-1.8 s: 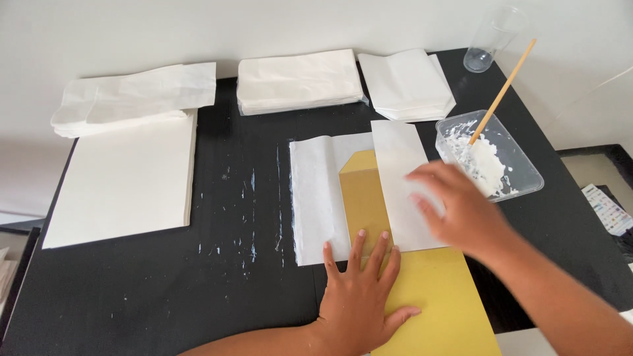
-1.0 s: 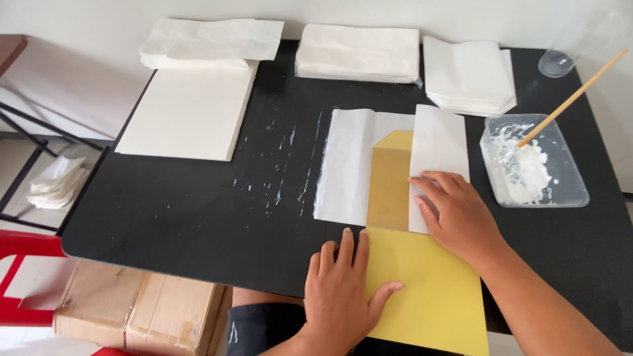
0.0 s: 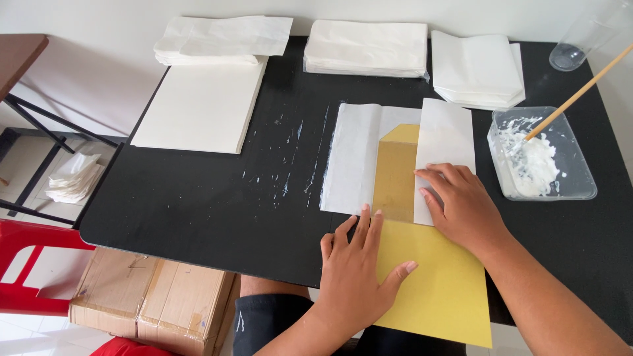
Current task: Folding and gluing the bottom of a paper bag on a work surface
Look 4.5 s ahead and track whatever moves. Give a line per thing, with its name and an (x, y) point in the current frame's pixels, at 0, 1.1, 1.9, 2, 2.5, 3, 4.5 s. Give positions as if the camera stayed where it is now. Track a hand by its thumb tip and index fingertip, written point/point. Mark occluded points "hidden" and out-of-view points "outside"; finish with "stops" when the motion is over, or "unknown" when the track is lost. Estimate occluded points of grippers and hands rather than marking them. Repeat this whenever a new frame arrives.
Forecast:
white paper bag sheet: (400, 161) (403, 160) (406, 162) (408, 163) (406, 162) (415, 165) (423, 164)
left hand: (413, 262)/(379, 214) (408, 253)/(373, 202) (391, 249)/(366, 221) (399, 250)/(374, 218) (409, 239)/(379, 199) (427, 238)/(388, 186) (415, 256)/(424, 205)
right hand: (424, 193)/(417, 172) (425, 193)/(416, 173) (425, 192)/(417, 172) (425, 192)/(417, 172) (426, 191)/(418, 171) (457, 182)/(433, 169) (461, 175)/(454, 159)

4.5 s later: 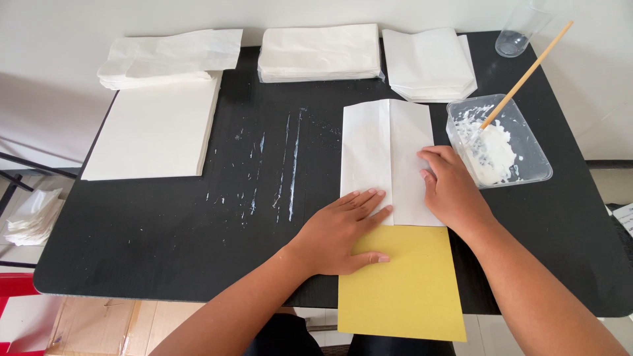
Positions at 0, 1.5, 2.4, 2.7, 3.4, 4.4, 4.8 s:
white paper bag sheet: (390, 164) (387, 163) (388, 162) (379, 167) (367, 174) stops
yellow cardboard template: (398, 265) (398, 265) (397, 257) (386, 266) (381, 275) (374, 269) (374, 269)
left hand: (388, 261)/(392, 207) (399, 184)/(401, 148) (371, 291)/(401, 243) (383, 338)/(387, 294) (370, 352)/(377, 315) (380, 154)/(373, 127) (384, 182)/(381, 148)
right hand: (425, 172)/(417, 157) (412, 204)/(426, 159) (426, 189)/(422, 168) (414, 188)/(414, 174) (381, 209)/(378, 185) (397, 194)/(393, 165) (405, 185)/(394, 163)

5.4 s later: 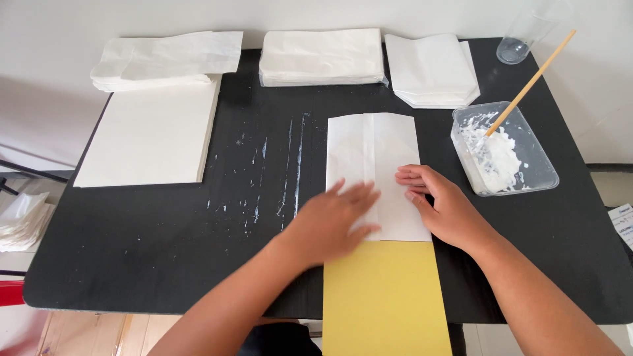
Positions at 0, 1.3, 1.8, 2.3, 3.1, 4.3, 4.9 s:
left hand: (374, 228)/(377, 194) (373, 211)/(369, 175) (391, 257)/(390, 217) (393, 274)/(401, 244) (382, 276)/(380, 201) (366, 168)/(364, 143) (361, 170)/(357, 156)
right hand: (411, 194)/(400, 172) (355, 133)/(362, 113) (387, 176)/(382, 145) (389, 174)/(379, 150) (391, 175)/(380, 149) (393, 173)/(379, 149) (393, 157)/(390, 145)

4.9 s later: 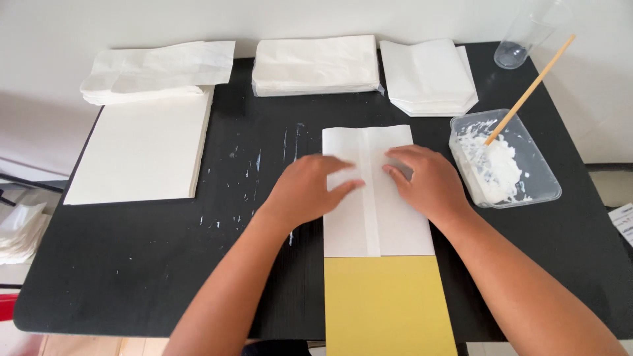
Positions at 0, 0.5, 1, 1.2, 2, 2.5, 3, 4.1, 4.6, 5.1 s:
left hand: (356, 184)/(352, 169) (344, 172)/(339, 153) (345, 167)/(340, 147) (343, 166)/(341, 148) (336, 179)/(345, 173) (351, 195)/(356, 182) (355, 202)/(360, 184) (370, 207)/(376, 196) (374, 223)/(359, 171) (384, 228)/(366, 171)
right hand: (389, 167)/(386, 154) (391, 168)/(391, 152) (392, 163)/(398, 146) (391, 163)/(397, 147) (403, 178)/(396, 170) (402, 187)/(397, 185) (397, 199)/(391, 187) (387, 222)/(380, 205) (386, 228)/(379, 206) (391, 213)/(378, 204)

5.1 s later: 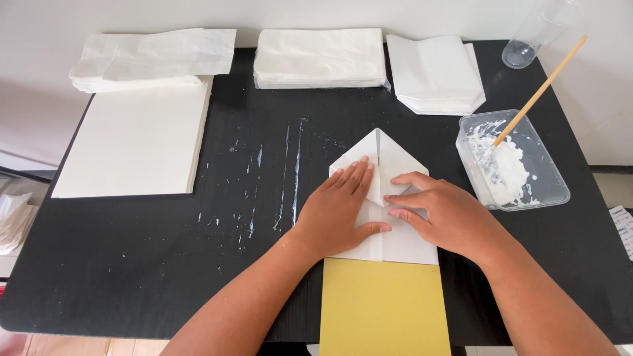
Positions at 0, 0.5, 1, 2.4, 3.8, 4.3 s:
yellow cardboard template: (383, 299) (392, 301) (395, 300) (396, 298) (394, 305) (400, 308)
left hand: (391, 229)/(373, 170) (385, 231)/(373, 169) (388, 235)/(382, 173) (380, 222)/(383, 183) (377, 226)/(379, 175) (383, 237)/(383, 199)
right hand: (398, 214)/(384, 205) (388, 216)/(380, 204) (391, 216)/(387, 216) (405, 206)/(390, 184) (408, 197)/(387, 184) (400, 197)/(386, 170)

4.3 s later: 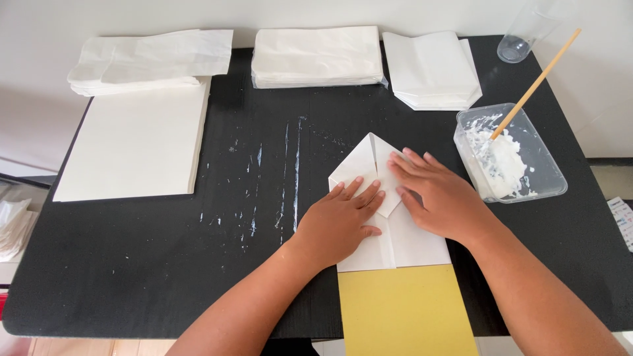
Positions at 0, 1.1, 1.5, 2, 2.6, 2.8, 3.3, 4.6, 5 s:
white paper bag sheet: (386, 203) (369, 199) stops
yellow cardboard template: (402, 303) (389, 301) (385, 300) (384, 301) (384, 301) (384, 301) (384, 301) (391, 296) (382, 287)
left hand: (384, 232)/(383, 196) (375, 243)/(369, 192) (369, 239)/(374, 204) (369, 239)/(376, 206) (397, 222)/(391, 176) (409, 201)/(396, 155) (396, 175)/(382, 132) (375, 226)/(374, 179) (374, 225)/(373, 179)
right hand: (400, 192)/(385, 167) (406, 184)/(390, 154) (392, 185)/(402, 139) (402, 175)/(397, 151) (402, 198)/(399, 172) (407, 198)/(399, 175) (411, 196)/(400, 173) unknown

